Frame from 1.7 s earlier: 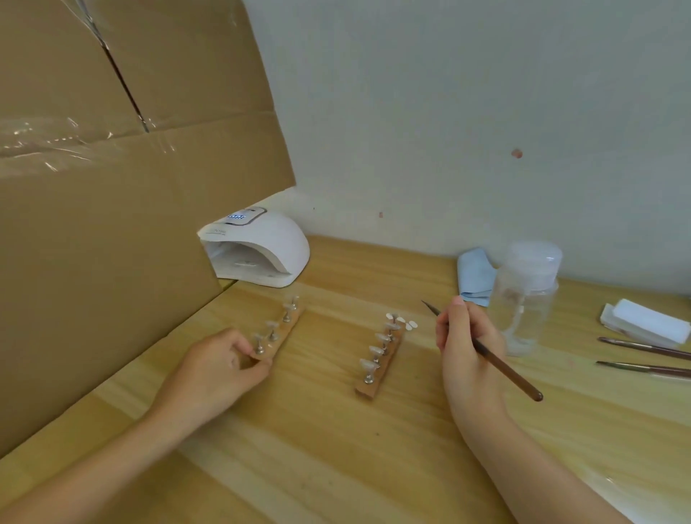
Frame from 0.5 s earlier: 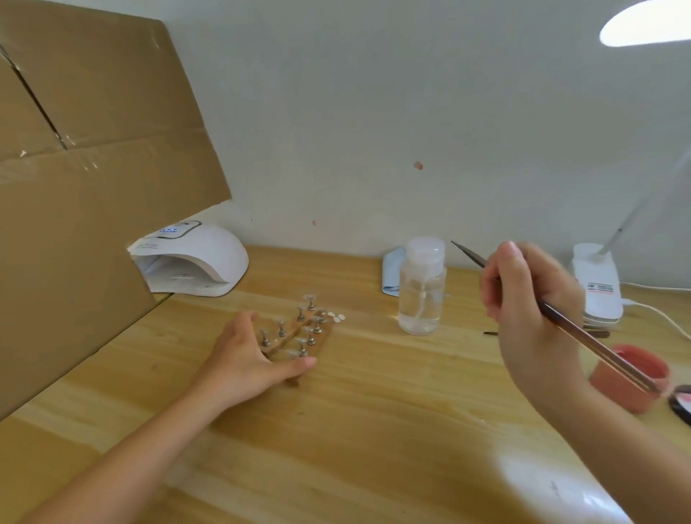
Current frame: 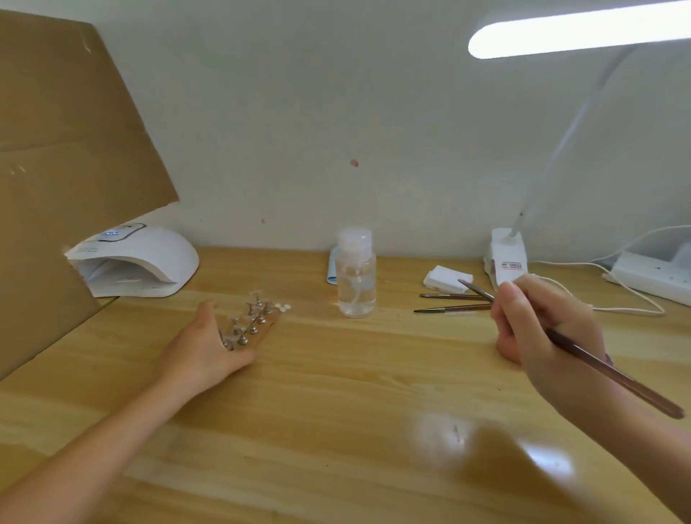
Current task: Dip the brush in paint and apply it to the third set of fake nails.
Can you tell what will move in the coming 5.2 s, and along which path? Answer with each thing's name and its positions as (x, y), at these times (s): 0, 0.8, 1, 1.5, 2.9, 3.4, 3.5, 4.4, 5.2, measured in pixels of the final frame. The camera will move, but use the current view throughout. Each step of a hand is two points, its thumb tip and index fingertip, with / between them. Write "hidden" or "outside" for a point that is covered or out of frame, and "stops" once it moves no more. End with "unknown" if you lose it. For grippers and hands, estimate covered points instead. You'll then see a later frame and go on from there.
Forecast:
brown nail brush: (570, 347) (674, 401) (672, 406) (616, 388) (646, 390) (654, 385) (660, 385) outside (687, 374)
wooden holder with four nail stands: (242, 323) (426, 355) (444, 348) (441, 346) (495, 367) (513, 412) (568, 422) (543, 423) (546, 420)
wooden holder with five nail stands: (256, 333) (426, 373) (438, 364) (438, 364) (438, 364) (438, 364) (438, 364) hidden (439, 346)
fake nail on a metal stand: (257, 298) (459, 336) (477, 331) (476, 330) (539, 345) (517, 365) (527, 366) hidden (490, 396)
left hand: (254, 350)/(216, 294) (401, 386)/(391, 321) (415, 370)/(406, 290) (387, 340)/(407, 304) (476, 404)/(469, 313) (560, 493)/(525, 362) outside/(571, 376) (546, 408)/(588, 360) (421, 350)/(419, 335)
right hand: (503, 283)/(506, 325) (604, 336)/(595, 373) (605, 342)/(597, 377) (530, 331)/(548, 345) (587, 333)/(582, 344) (595, 326)/(592, 343) (600, 327)/(599, 341) (629, 313)/(633, 330) (620, 314)/(624, 331)

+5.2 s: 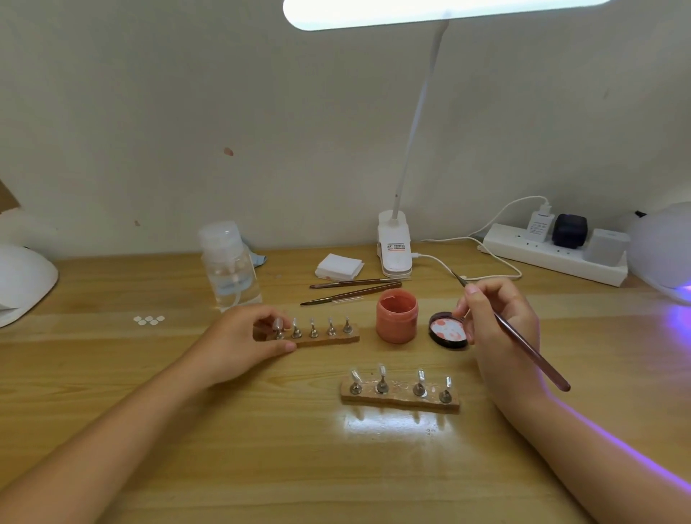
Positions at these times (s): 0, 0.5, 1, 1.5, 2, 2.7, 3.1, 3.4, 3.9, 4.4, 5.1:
brown nail brush: (512, 332) (509, 332) (519, 328) (481, 250) (412, 261) (467, 246) (476, 250) (480, 246) (481, 255) (473, 257) (524, 277)
wooden holder with four nail stands: (399, 398) (399, 398) (381, 372) (398, 369) stops
fake nail on a metal stand: (355, 382) (355, 382) (340, 360) (356, 360) (358, 359) (355, 354) (355, 354) (356, 354) (356, 354) (356, 355) (358, 361)
left hand: (298, 344)/(294, 329) (361, 396)/(364, 313) (369, 375)/(367, 317) (366, 372)/(366, 365) (369, 370)/(369, 369) (365, 361)/(365, 362) (365, 363)/(365, 362) (365, 363)/(364, 364) (365, 363)/(363, 362) (363, 363)/(364, 363) (366, 366)/(369, 368)
right hand: (463, 283)/(463, 299) (461, 285)/(461, 301) (476, 273)/(458, 310) (428, 226)/(448, 265) (385, 268)/(399, 284) (430, 246)/(448, 263) (443, 251)/(457, 265) (446, 247)/(459, 261) (450, 253)/(461, 268) (443, 254)/(451, 272) (488, 231)/(473, 265)

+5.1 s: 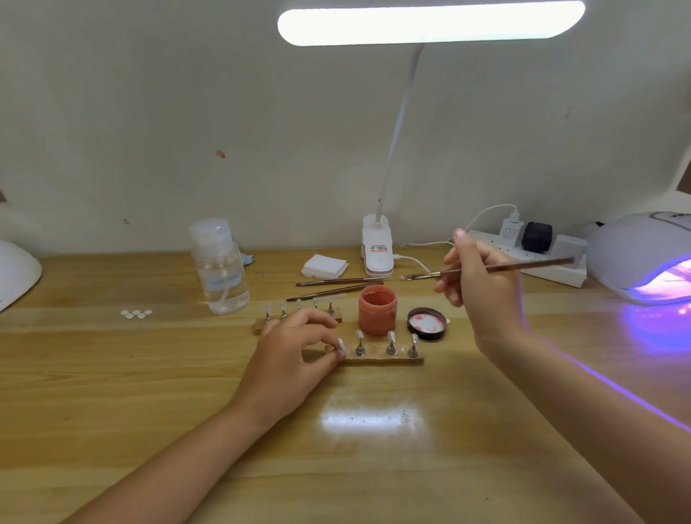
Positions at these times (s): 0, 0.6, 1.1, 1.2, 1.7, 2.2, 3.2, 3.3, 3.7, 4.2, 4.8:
brown nail brush: (488, 269) (487, 382) (464, 393) (463, 393) (483, 400) (470, 395) (462, 390) stops
fake nail on a metal stand: (340, 348) (367, 352) (368, 358) stops
left hand: (347, 353)/(350, 353) (372, 359)/(379, 353) (371, 364)/(380, 359) (370, 363)/(380, 359) (370, 364)/(380, 358) (368, 364)/(378, 357) (369, 365)/(383, 358) stops
right hand: (457, 228)/(444, 259) (413, 334)/(411, 360) (405, 337)/(390, 363) (403, 337)/(390, 362) (415, 339)/(400, 378) (405, 347)/(396, 387) (404, 338)/(393, 368) (404, 341)/(397, 374) (403, 337)/(391, 364) stops

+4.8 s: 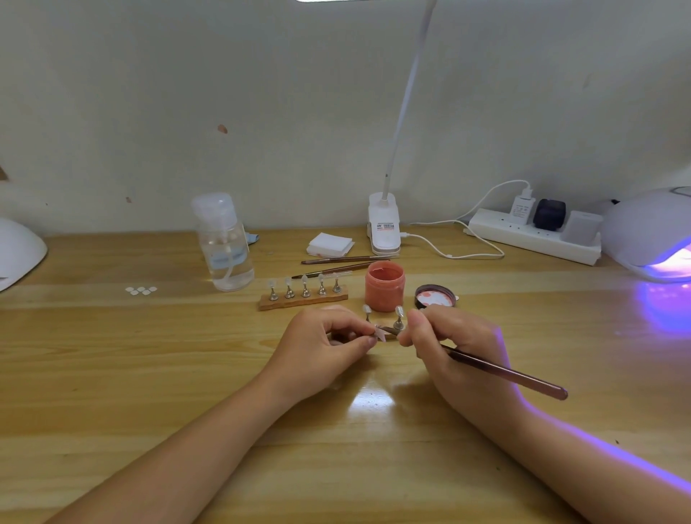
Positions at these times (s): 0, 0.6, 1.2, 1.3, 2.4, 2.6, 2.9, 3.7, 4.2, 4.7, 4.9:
brown nail brush: (473, 361) (477, 353) (497, 347) (492, 349) (481, 366) (478, 360) (484, 366) (481, 367) (482, 360) (473, 356) (474, 367)
right hand: (411, 308)/(403, 340) (420, 304)/(400, 335) (433, 300)/(422, 341) (429, 300)/(417, 338) (415, 315)/(403, 355) (418, 305)/(403, 340) (415, 311)/(402, 347) (413, 315)/(400, 353) (421, 306)/(405, 341) (416, 305)/(401, 338) (408, 318)/(397, 356)

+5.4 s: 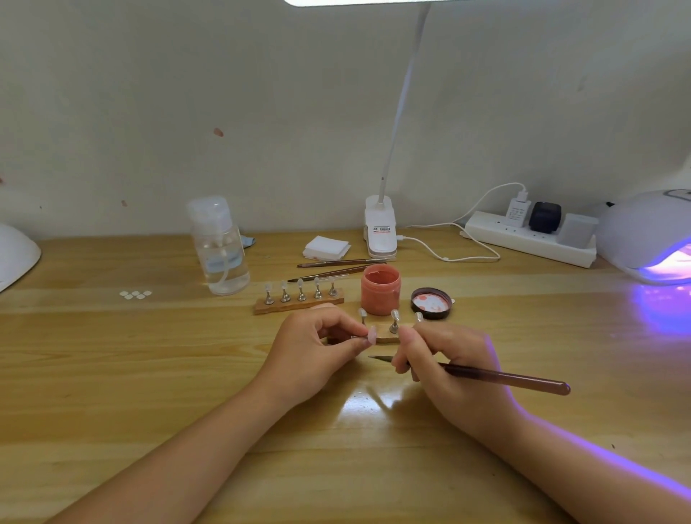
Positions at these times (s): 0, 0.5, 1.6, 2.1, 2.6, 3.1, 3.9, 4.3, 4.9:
brown nail brush: (470, 373) (477, 368) (474, 360) (470, 359) (471, 353) (467, 357) (465, 374) (460, 368) (468, 365)
left hand: (377, 340)/(377, 336) (379, 338)/(381, 333) (373, 340)/(384, 327) (374, 340)/(384, 330) (372, 337)/(382, 328) (371, 337)/(382, 327) (372, 338)/(388, 327) (374, 339)/(386, 329) (373, 341)/(386, 333)
right hand: (403, 323)/(392, 362) (410, 318)/(398, 360) (411, 312)/(396, 349) (412, 309)/(396, 346) (419, 304)/(399, 340) (412, 307)/(396, 336) (401, 317)/(398, 348) (400, 315)/(398, 342) (403, 312)/(396, 340)

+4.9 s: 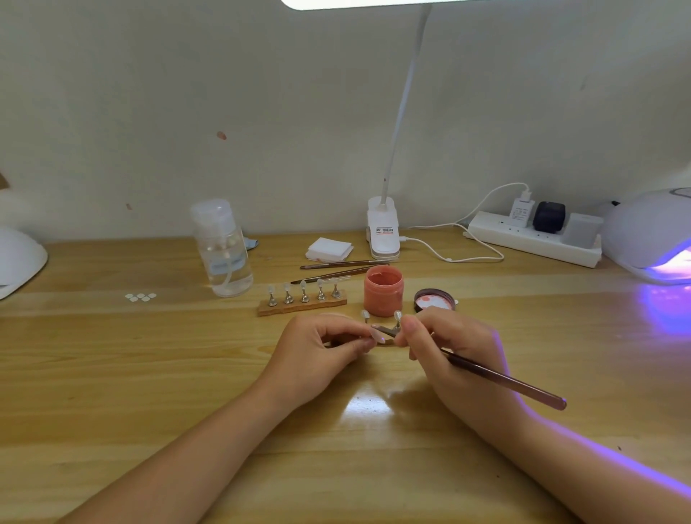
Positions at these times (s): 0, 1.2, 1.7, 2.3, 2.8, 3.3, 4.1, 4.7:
brown nail brush: (471, 366) (467, 328) (473, 335) (476, 340) (482, 342) (490, 339) (476, 344) (475, 343)
right hand: (405, 314)/(398, 341) (406, 306)/(422, 337) (409, 305)/(419, 337) (412, 307)/(420, 342) (415, 306)/(424, 345) (423, 300)/(432, 343) (407, 312)/(418, 350) (407, 312)/(416, 350)

